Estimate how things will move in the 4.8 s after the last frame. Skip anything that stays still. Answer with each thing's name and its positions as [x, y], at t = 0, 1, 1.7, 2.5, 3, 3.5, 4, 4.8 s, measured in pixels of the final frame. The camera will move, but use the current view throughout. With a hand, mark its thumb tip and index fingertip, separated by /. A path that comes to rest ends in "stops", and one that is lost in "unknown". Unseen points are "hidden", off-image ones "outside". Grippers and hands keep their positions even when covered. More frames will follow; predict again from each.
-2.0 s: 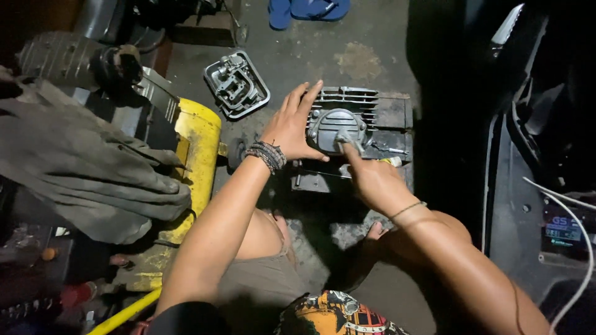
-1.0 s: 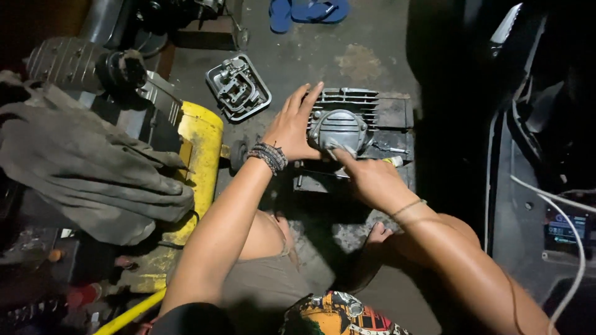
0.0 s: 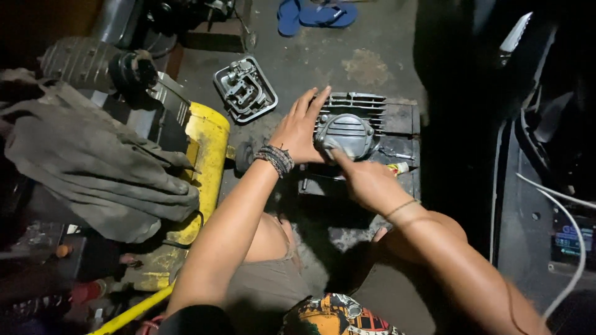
small gray polishing rag: [331, 146] [366, 153] [363, 147] [354, 143] [360, 147] [324, 142] [330, 144] [326, 148]
right hand: [351, 175]/[336, 155] [379, 185]/[368, 163] [374, 179]/[363, 156] [364, 176]/[355, 153] [371, 178]/[359, 156] [346, 169]/[327, 149] [348, 175]/[333, 154] [345, 176]/[330, 158]

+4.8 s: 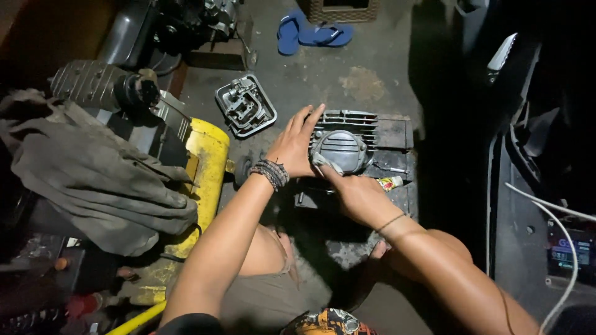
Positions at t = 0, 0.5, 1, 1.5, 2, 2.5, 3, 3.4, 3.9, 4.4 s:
small gray polishing rag: [321, 161] [320, 161] [355, 162] [347, 160] [321, 152] [334, 152] [354, 161] [329, 159] [324, 155] [341, 161]
right hand: [341, 189]/[326, 171] [340, 188]/[323, 169] [366, 194]/[356, 175] [363, 190]/[352, 170] [337, 179]/[324, 160] [349, 184]/[336, 161] [364, 192]/[354, 172] [348, 186]/[333, 166] [343, 182]/[329, 164] [356, 190]/[345, 172]

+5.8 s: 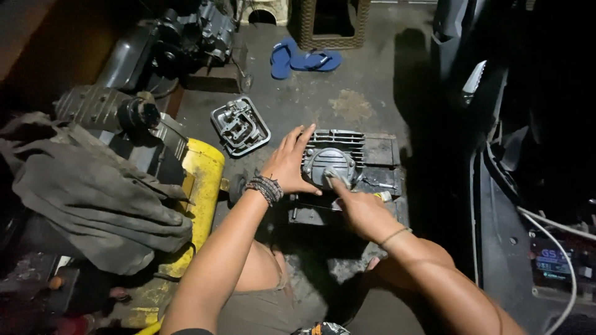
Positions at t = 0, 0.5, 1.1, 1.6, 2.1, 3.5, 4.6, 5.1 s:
small gray polishing rag: [331, 175] [347, 178] [339, 174] [312, 172] [320, 172] [310, 173] [351, 173] [345, 179]
right hand: [343, 206]/[335, 185] [355, 208]/[349, 188] [359, 203]/[344, 183] [336, 200]/[316, 177] [336, 201]/[325, 180] [327, 200]/[314, 179] [358, 205]/[353, 184] [358, 206]/[349, 189]

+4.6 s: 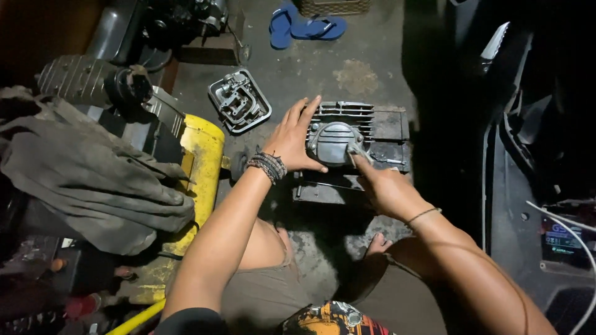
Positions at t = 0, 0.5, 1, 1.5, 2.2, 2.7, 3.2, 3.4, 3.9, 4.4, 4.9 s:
small gray polishing rag: [356, 150] [349, 157] [321, 145] [327, 150] [316, 152] [346, 154] [355, 153] [342, 149] [351, 150] [323, 151] [314, 151]
right hand: [363, 183]/[357, 162] [363, 185]/[353, 166] [340, 174]/[324, 154] [346, 179]/[332, 160] [338, 180]/[320, 160] [357, 185]/[348, 165] [366, 185]/[355, 160] [352, 184]/[344, 161] [362, 180]/[353, 159] [347, 180]/[330, 160] [331, 179]/[316, 158]

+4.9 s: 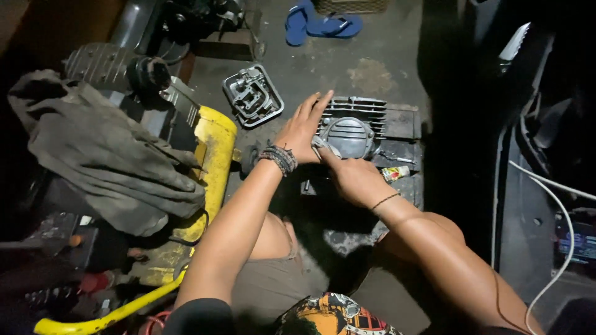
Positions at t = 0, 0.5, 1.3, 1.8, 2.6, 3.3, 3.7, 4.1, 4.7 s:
small gray polishing rag: [320, 144] [348, 148] [322, 143] [340, 153] [322, 151] [328, 143] [362, 148] [328, 144] [333, 143]
left hand: [327, 153]/[331, 91] [333, 163]/[329, 90] [329, 156]/[330, 90] [329, 161]/[331, 89] [339, 162]/[329, 93] stops
right hand: [336, 173]/[323, 152] [363, 177]/[350, 156] [338, 172]/[325, 149] [360, 182]/[345, 161] [347, 174]/[328, 159] [349, 174]/[333, 151] [375, 178]/[364, 157] [354, 174]/[333, 151] [355, 171]/[337, 152]

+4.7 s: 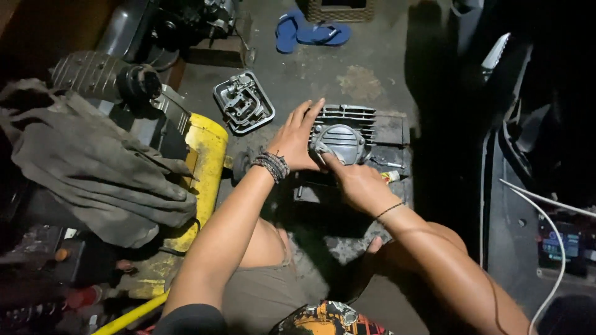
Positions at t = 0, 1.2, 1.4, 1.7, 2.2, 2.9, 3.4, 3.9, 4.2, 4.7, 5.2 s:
small gray polishing rag: [323, 149] [317, 155] [339, 160] [336, 159] [354, 154] [357, 150] [339, 151] [390, 130] [386, 130] [378, 142] [386, 129]
left hand: [327, 167]/[322, 99] [325, 168]/[321, 101] [323, 168]/[320, 98] [322, 167]/[321, 99] [324, 169]/[320, 96] [324, 167]/[319, 96] [322, 166]/[316, 95] [324, 162]/[324, 97] [330, 154]/[318, 94] [349, 124]/[359, 108] [352, 110]/[368, 100]
right hand: [344, 176]/[327, 158] [336, 181]/[321, 162] [360, 184]/[342, 165] [356, 188]/[341, 167] [370, 185]/[357, 163] [369, 181]/[357, 161] [357, 181]/[343, 156] [381, 167]/[387, 130] [375, 166]/[383, 130] [386, 145]/[364, 124] [430, 109]/[369, 101]

